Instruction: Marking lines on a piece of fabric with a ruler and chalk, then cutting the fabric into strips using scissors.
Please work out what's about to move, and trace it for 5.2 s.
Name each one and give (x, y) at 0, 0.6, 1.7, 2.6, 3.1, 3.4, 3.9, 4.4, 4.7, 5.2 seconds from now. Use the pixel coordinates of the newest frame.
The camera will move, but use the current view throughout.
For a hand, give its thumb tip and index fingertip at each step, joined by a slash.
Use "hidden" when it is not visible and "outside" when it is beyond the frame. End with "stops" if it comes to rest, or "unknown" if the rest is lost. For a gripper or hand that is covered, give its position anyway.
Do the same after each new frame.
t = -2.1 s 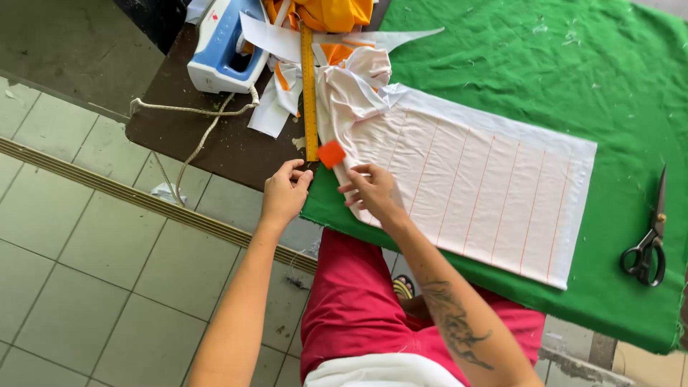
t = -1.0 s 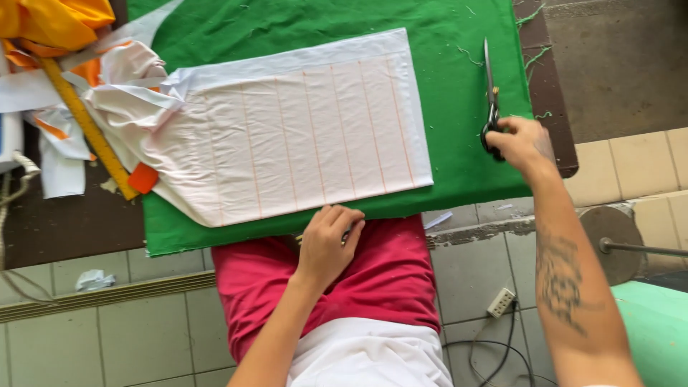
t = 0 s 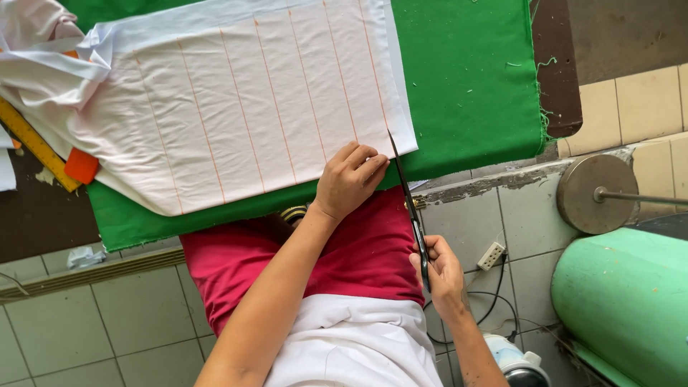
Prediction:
black tailor scissors: (414, 218) (414, 218) (414, 200) (413, 178) (407, 155) (407, 156) (403, 135) (400, 113) (399, 116) (394, 94)
left hand: (386, 157)/(383, 161) (387, 160)/(386, 162) (388, 160)/(388, 163) (386, 165)/(388, 166) (381, 170)/(389, 167) (381, 170)/(390, 167) (375, 176)/(389, 169) stops
right hand: (415, 254)/(415, 251) (408, 258)/(410, 255) (406, 237)/(410, 235) (406, 220)/(412, 219) (397, 198)/(408, 198) (398, 198)/(405, 201) (395, 180)/(405, 179) (390, 159)/(399, 156) (395, 167)/(400, 160) (384, 138)/(395, 139)

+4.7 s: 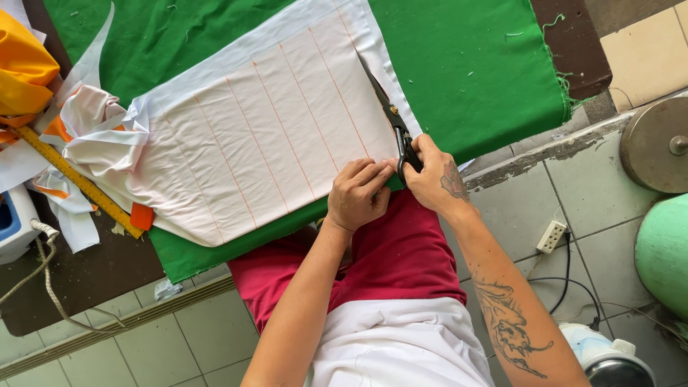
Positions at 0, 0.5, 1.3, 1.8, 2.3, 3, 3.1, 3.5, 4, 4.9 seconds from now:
black tailor scissors: (393, 117) (383, 98) (372, 79) (371, 75) (372, 69) (364, 54) (364, 53) (355, 40) (377, 38) (457, 74)
left hand: (380, 179)/(395, 168) (379, 180)/(393, 171) (379, 181)/(395, 170) (378, 180)/(396, 167) (379, 179)/(397, 165) (377, 180)/(396, 167) (376, 181)/(395, 168) (377, 181)/(396, 167) (377, 182)/(395, 168) (366, 254)/(376, 249)
right hand: (403, 165)/(408, 157) (386, 140)/(398, 139) (375, 122)/(389, 124) (378, 120)/(390, 121) (373, 110)/(386, 109) (365, 96)/(378, 95) (365, 96)/(379, 97) (360, 78)/(371, 84) (378, 55)/(382, 70) (422, 136)/(451, 120)

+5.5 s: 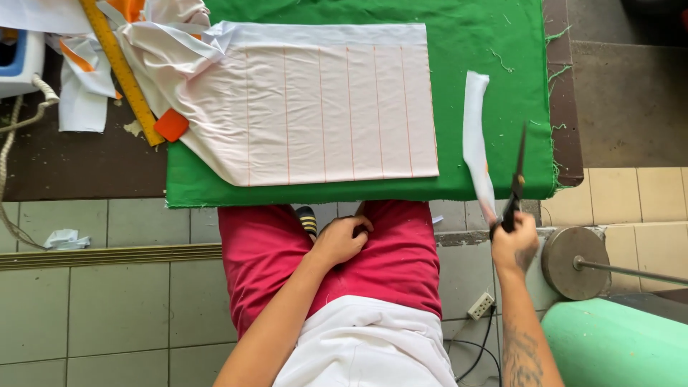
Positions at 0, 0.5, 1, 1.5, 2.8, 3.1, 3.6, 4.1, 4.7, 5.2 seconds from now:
black tailor scissors: (517, 187) (521, 323) (432, 258) (421, 229) (416, 219) (408, 211) (411, 196) (411, 190) (412, 188) (410, 179)
narrow white fabric strip: (474, 145) hidden hidden hidden (470, 249) stops
left hand: (364, 233)/(372, 225) (387, 225)/(385, 223) (400, 181)/(401, 178) (405, 175)/(404, 175) stops
right hand: (494, 220)/(511, 217) (488, 343)/(504, 345) (446, 287)/(432, 291) (432, 269)/(427, 271) (411, 247)/(410, 250) (398, 240)/(404, 242) (401, 225)/(407, 229) (402, 221)/(409, 225) (405, 217)/(409, 221) (401, 207)/(406, 209)

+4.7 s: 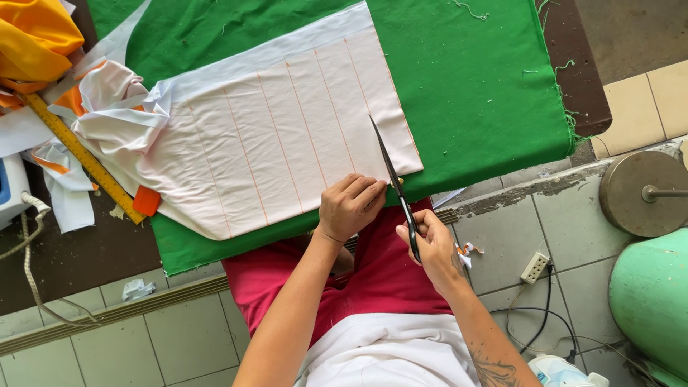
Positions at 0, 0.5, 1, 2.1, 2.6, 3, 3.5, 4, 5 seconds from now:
black tailor scissors: (399, 191) (396, 181) (388, 157) (381, 139) (379, 128) (369, 107) (374, 109) (366, 91) (362, 76)
right hand: (398, 226)/(404, 228) (392, 214)/(399, 214) (385, 192)/(392, 194) (381, 178)/(387, 178) (378, 164)/(385, 166) (371, 139)/(380, 145) (374, 145)/(382, 148) (364, 128)/(375, 131) (359, 114)/(368, 116)

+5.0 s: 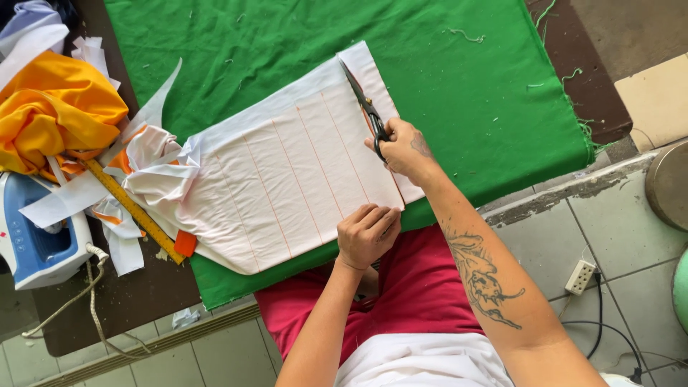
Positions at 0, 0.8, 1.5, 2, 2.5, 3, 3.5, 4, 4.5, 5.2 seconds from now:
black tailor scissors: (368, 109) (512, 202) (438, 300) (409, 291) (390, 270) (394, 266) (384, 249) (384, 248) (379, 231) (372, 213)
left hand: (397, 211)/(397, 216) (404, 196)/(404, 181) (364, 226)/(362, 223) (367, 224)/(364, 226) (362, 225)/(361, 229) (365, 223)/(367, 227) (364, 224)/(366, 227) (366, 223)/(366, 227) (363, 225)/(365, 228) (358, 237)/(369, 231)
right hand: (368, 144)/(377, 144) (504, 241)/(504, 237) (467, 343)/(453, 343) (429, 324)/(421, 330) (395, 308)/(404, 314) (395, 307)/(399, 306) (385, 287)/(388, 289) (388, 286)/(391, 289) (378, 265)/(386, 267) (372, 253)/(381, 253)

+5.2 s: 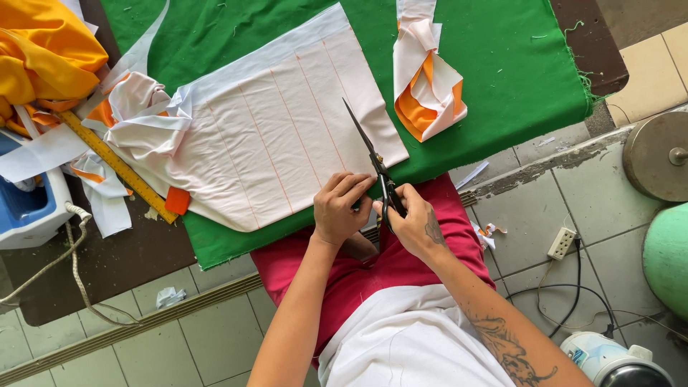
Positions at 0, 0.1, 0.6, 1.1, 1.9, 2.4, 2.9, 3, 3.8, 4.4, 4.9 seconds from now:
black tailor scissors: (378, 164) (380, 165) (377, 162) (374, 151) (366, 133) (357, 117) (360, 117) (356, 116) (349, 101) (344, 87) (340, 76)
right hand: (378, 204)/(387, 206) (378, 204)/(387, 205) (376, 201)/(385, 202) (375, 187)/(381, 190) (367, 171)/(376, 173) (356, 150)/(366, 155) (362, 150)/(369, 155) (356, 148)/(365, 154) (350, 133)/(358, 140) (343, 121)/(352, 127) (339, 111)/(351, 118)

